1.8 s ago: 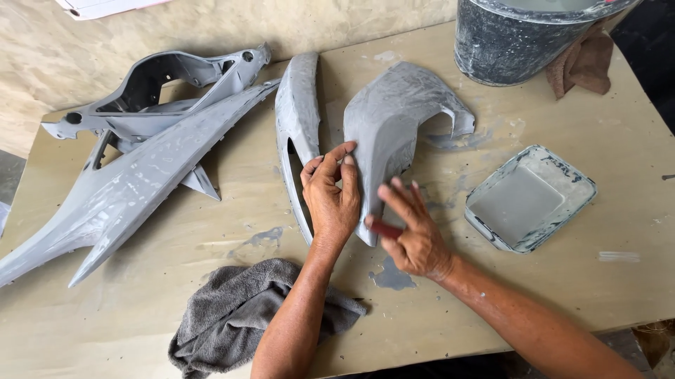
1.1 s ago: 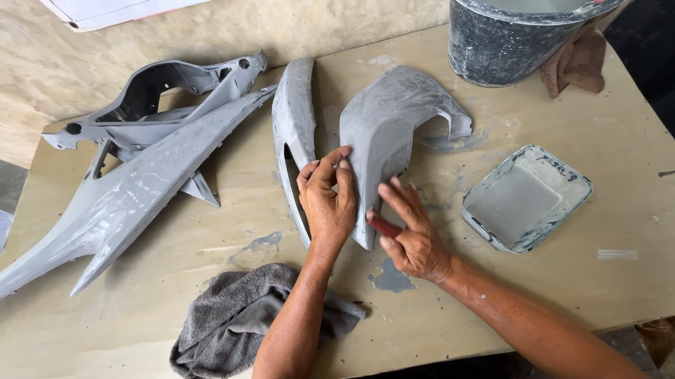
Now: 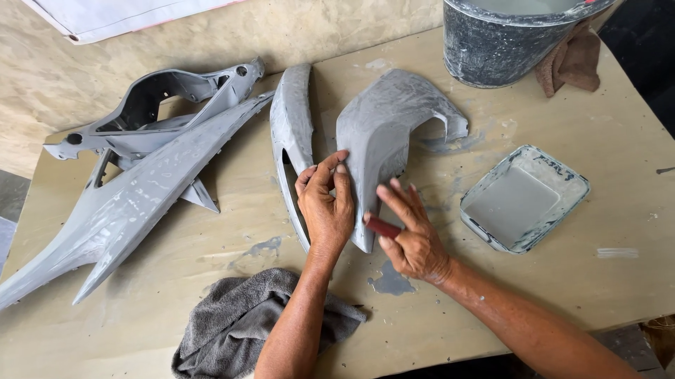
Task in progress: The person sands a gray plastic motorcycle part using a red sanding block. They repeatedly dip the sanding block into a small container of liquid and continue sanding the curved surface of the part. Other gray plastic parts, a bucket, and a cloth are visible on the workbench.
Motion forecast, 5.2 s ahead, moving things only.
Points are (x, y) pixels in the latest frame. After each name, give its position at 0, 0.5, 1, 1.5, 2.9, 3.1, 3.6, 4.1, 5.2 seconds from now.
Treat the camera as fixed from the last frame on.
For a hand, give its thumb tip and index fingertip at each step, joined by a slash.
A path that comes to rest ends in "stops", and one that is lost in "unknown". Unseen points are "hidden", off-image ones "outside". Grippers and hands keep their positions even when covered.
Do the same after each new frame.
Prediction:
red rolled sanding block: (382, 226) (380, 218) (379, 220) (378, 226) (380, 227) (381, 224) (385, 204) (386, 200) (382, 215)
right hand: (383, 235)/(363, 216) (379, 230)/(362, 205) (378, 233)/(360, 208) (377, 238)/(359, 214) (378, 240)/(360, 217) (381, 234)/(362, 211) (385, 217)/(369, 188) (385, 214)/(372, 183) (380, 229)/(364, 202)

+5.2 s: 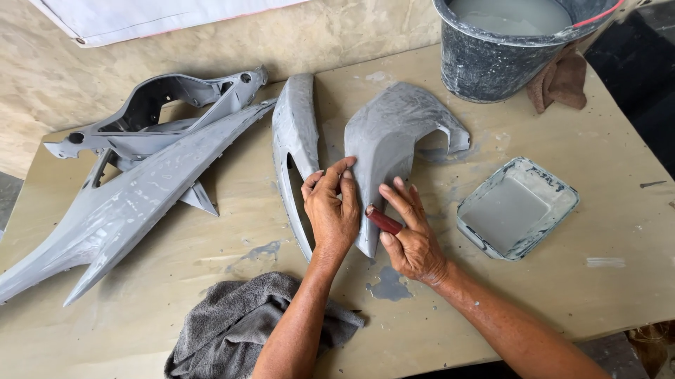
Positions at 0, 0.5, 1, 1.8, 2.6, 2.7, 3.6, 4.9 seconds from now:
red rolled sanding block: (384, 220) (381, 214) (383, 206) (379, 236) (377, 252) (378, 250) (376, 259) (373, 265)
right hand: (382, 234)/(366, 207) (382, 226)/(366, 202) (382, 216)/(365, 191) (377, 249)/(360, 226) (377, 266)/(358, 244) (378, 262)/(359, 241) (378, 273)/(358, 256) (373, 277)/(357, 251)

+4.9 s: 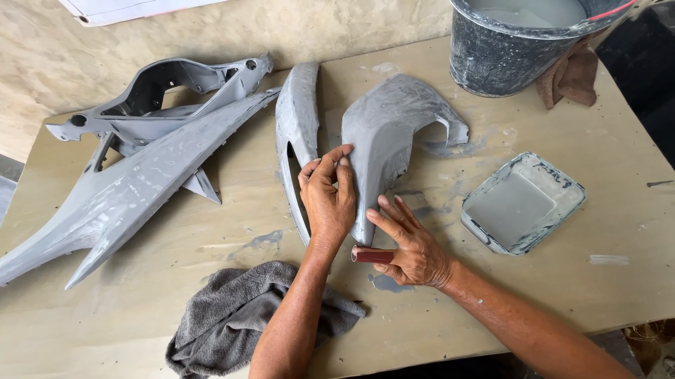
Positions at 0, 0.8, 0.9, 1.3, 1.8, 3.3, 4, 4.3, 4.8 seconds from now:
red rolled sanding block: (373, 256) (375, 244) (375, 251) (375, 251) (378, 244) (384, 205) (381, 230) (383, 214) (383, 221)
right hand: (373, 268)/(357, 242) (376, 257)/(354, 239) (375, 263)/(354, 246) (375, 263)/(354, 245) (378, 257)/(358, 238) (381, 219)/(367, 189) (380, 242)/(363, 217) (382, 227)/(367, 201) (382, 234)/(364, 208)

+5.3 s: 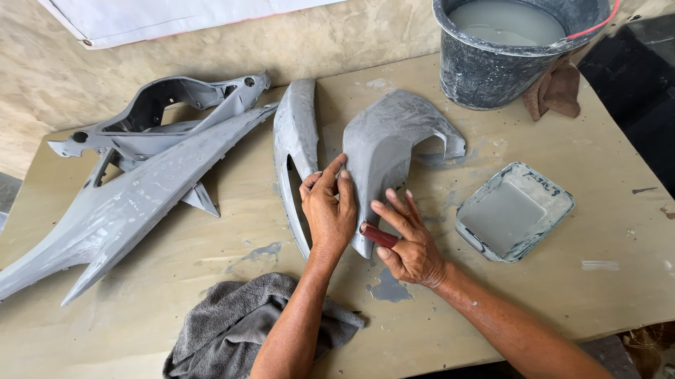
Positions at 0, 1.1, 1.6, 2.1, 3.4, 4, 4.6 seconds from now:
red rolled sanding block: (380, 236) (384, 209) (382, 221) (376, 242) (370, 258) (382, 228) (380, 233)
right hand: (379, 248)/(361, 225) (382, 221)/(369, 194) (379, 235)/(365, 206) (376, 256)/(357, 233) (370, 271)/(351, 251) (381, 241)/(364, 216) (378, 249)/(362, 221)

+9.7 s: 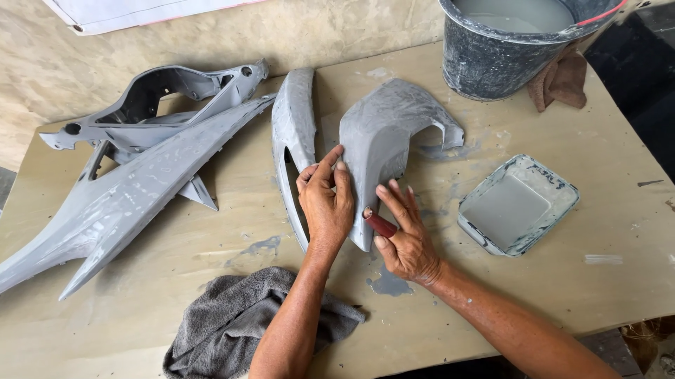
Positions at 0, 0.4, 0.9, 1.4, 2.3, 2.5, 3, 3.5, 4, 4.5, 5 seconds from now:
red rolled sanding block: (380, 223) (380, 225) (375, 233) (376, 238) (377, 244) (373, 244) (381, 218) (378, 223) (378, 228) stops
right hand: (376, 238)/(361, 210) (377, 238)/(362, 212) (374, 248)/(357, 223) (375, 251)/(357, 230) (380, 262)/(358, 240) (374, 257)/(354, 236) (378, 234)/(363, 204) (376, 240)/(360, 212) (376, 244)/(360, 216) stops

